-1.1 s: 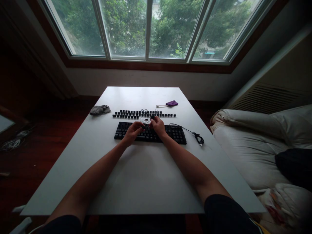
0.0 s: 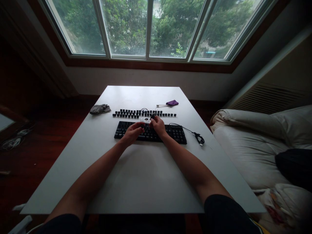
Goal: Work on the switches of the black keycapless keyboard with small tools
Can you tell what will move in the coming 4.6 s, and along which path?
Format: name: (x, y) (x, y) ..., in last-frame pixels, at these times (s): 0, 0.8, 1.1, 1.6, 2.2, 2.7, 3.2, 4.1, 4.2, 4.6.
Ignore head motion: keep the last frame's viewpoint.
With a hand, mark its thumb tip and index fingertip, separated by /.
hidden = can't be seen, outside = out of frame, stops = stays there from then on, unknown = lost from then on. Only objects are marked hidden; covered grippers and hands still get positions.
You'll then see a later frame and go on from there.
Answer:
small black keycap: (144, 126) (142, 126) (142, 128) (141, 129) (141, 129) (143, 129) (146, 128) (148, 130) stops
left hand: (143, 128)/(144, 124) (141, 127)/(144, 124) (141, 126)/(144, 126) (142, 126)/(143, 128) (142, 126)/(143, 127) (143, 127)/(146, 127) (144, 129)/(146, 124) (148, 133)/(147, 127) stops

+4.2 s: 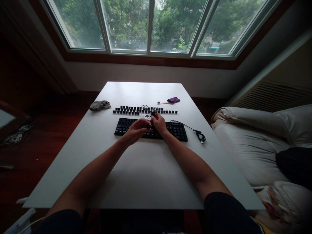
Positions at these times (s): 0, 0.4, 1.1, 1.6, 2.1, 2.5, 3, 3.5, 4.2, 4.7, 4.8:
small black keycap: (149, 127) (150, 127) (148, 125) (138, 119) (139, 119) (141, 120) (143, 118) (142, 120) (150, 144) (150, 141) (150, 141)
left hand: (148, 130)/(148, 124) (149, 131)/(149, 125) (147, 126)/(148, 122) (140, 121)/(138, 117) (141, 122)/(140, 118) (143, 123)/(141, 119) (139, 117)/(141, 115) (139, 118)/(138, 119) (151, 138)/(150, 137) (150, 144)/(150, 142) (150, 144)/(151, 141)

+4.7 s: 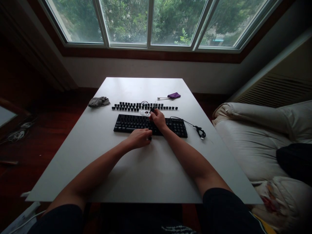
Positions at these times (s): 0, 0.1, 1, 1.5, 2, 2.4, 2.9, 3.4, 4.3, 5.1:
small black keycap: (150, 138) (150, 137) (153, 134) (148, 123) (144, 121) (140, 115) (143, 107) hidden hidden hidden
left hand: (149, 141)/(149, 138) (149, 140)/(150, 137) (153, 135)/(155, 134) (147, 123)/(149, 122) (141, 119)/(146, 119) (141, 118)/(140, 113) (142, 109)/(144, 107) (142, 111)/(143, 109) (141, 111)/(142, 109) (138, 109)/(141, 108)

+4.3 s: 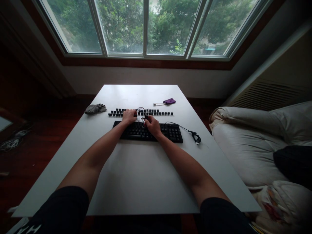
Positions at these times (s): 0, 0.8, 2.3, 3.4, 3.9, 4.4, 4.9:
black-handled wire keycap puller: (147, 118) (146, 118) (149, 115) (143, 123) (148, 115) (138, 121) (137, 122)
left hand: (136, 118)/(137, 115) (133, 116)/(135, 114) (137, 138)/(137, 128) (136, 137)/(136, 128) (135, 137)/(135, 128) (133, 131)/(133, 127) (133, 130)/(134, 128)
right hand: (146, 120)/(146, 122) (145, 120)/(146, 122) (147, 115)/(148, 117) (142, 125)/(144, 126) (146, 116)/(147, 118) (136, 125)/(138, 125) (136, 126)/(138, 126)

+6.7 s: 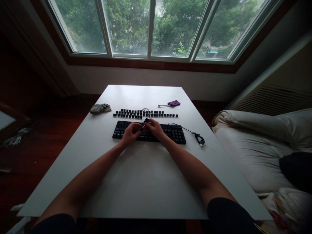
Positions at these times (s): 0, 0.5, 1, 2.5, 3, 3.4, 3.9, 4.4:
black-handled wire keycap puller: (146, 122) (146, 122) (145, 123) (153, 121) (148, 121) (150, 124) (145, 127) (145, 127)
small black keycap: hidden hidden hidden (150, 122) (143, 123) (137, 125) (140, 125) (141, 126)
left hand: (141, 132)/(141, 126) (141, 132)/(144, 129) (142, 133)/(143, 130) (140, 133)/(142, 129) (138, 129)/(143, 125) stops
right hand: (145, 124)/(146, 125) (145, 124)/(146, 126) (144, 125)/(147, 128) (152, 120)/(152, 121) (149, 123)/(147, 124) (148, 124)/(146, 124) (143, 130)/(141, 127) (143, 130)/(141, 127)

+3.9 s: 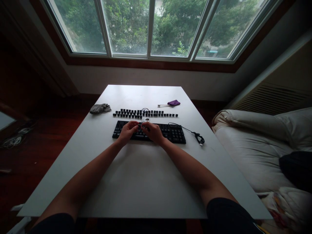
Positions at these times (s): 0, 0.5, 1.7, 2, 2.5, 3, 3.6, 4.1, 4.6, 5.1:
black-handled wire keycap puller: (145, 127) (145, 127) (145, 112) (145, 112) (152, 112) (153, 116) (152, 118) (149, 122) stops
small black keycap: (139, 125) (140, 125) (142, 116) stops
left hand: (138, 127)/(139, 124) (138, 126)/(138, 126) (139, 133)/(141, 129) (139, 133)/(141, 129) (144, 139)/(145, 129) (143, 139)/(145, 128) stops
right hand: (143, 129)/(141, 126) (143, 130)/(141, 126) (143, 117)/(143, 114) (143, 118)/(143, 114) (152, 112)/(148, 113) (154, 116)/(153, 118) (153, 116)/(152, 119) (148, 124)/(148, 125) stops

